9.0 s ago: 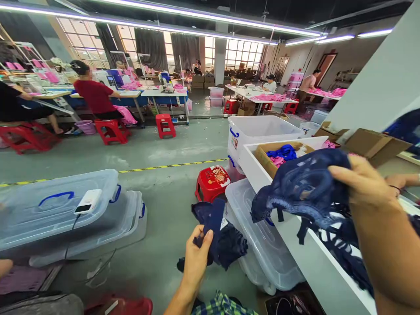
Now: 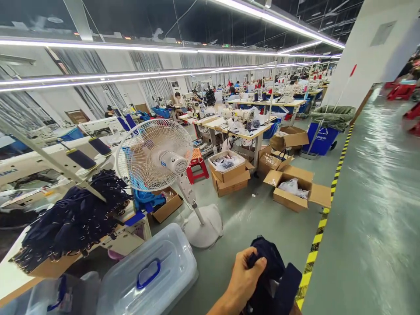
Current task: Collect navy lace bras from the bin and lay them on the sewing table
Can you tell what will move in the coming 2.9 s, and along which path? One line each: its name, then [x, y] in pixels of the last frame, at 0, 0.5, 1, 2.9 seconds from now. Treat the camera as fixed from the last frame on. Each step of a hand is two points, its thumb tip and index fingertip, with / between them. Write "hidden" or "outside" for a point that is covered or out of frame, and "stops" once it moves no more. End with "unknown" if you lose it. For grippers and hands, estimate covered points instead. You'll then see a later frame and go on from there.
navy lace bra: [268, 273] [244, 194] [238, 172] [225, 111]
left hand: [264, 256]/[255, 268] [241, 183]/[236, 195] [230, 162]/[230, 169] [206, 138]/[207, 139]

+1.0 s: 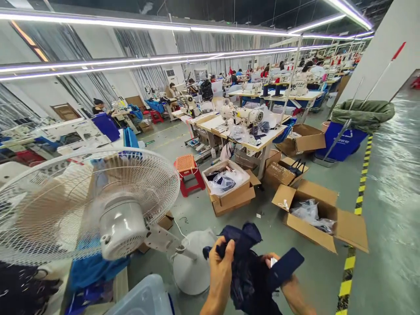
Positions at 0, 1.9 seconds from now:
navy lace bra: [249, 271] [225, 119]
left hand: [232, 242]/[232, 251] [195, 165]/[196, 166]

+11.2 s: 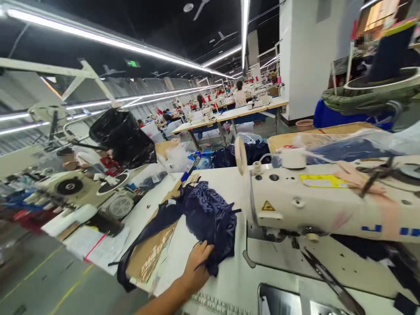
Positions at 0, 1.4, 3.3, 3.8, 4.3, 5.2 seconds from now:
navy lace bra: [205, 219] [205, 220] [195, 224] [186, 231] [193, 220] [194, 219]
left hand: [207, 258]/[214, 249] [222, 265]/[225, 244] [210, 292]/[212, 269] outside/[184, 307] [234, 262]/[229, 256] [212, 309]/[209, 285]

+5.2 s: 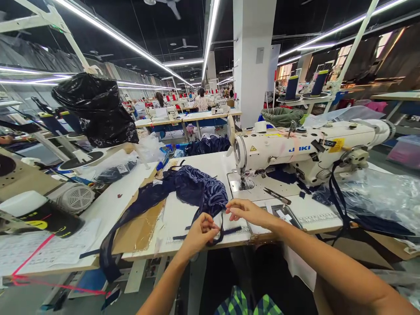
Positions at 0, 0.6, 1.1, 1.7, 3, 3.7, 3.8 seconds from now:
short navy strap piece: [219, 229] [225, 236] [231, 216] [214, 201] [236, 208] [235, 222] [234, 222]
white garment label: hidden hidden hidden hidden [276, 193] [257, 195] [254, 197]
left hand: [220, 229]/[212, 223] [223, 235]/[228, 237] [232, 209]/[223, 220] [217, 192]/[207, 201] [246, 204]/[247, 205] [247, 200]/[244, 204] [243, 196]/[240, 200]
right hand: [230, 209]/[227, 209] [234, 202]/[234, 199] [280, 192]/[278, 190] [278, 221]/[277, 220] [278, 192]/[279, 196] [268, 189]/[269, 192] [266, 193]/[267, 196]

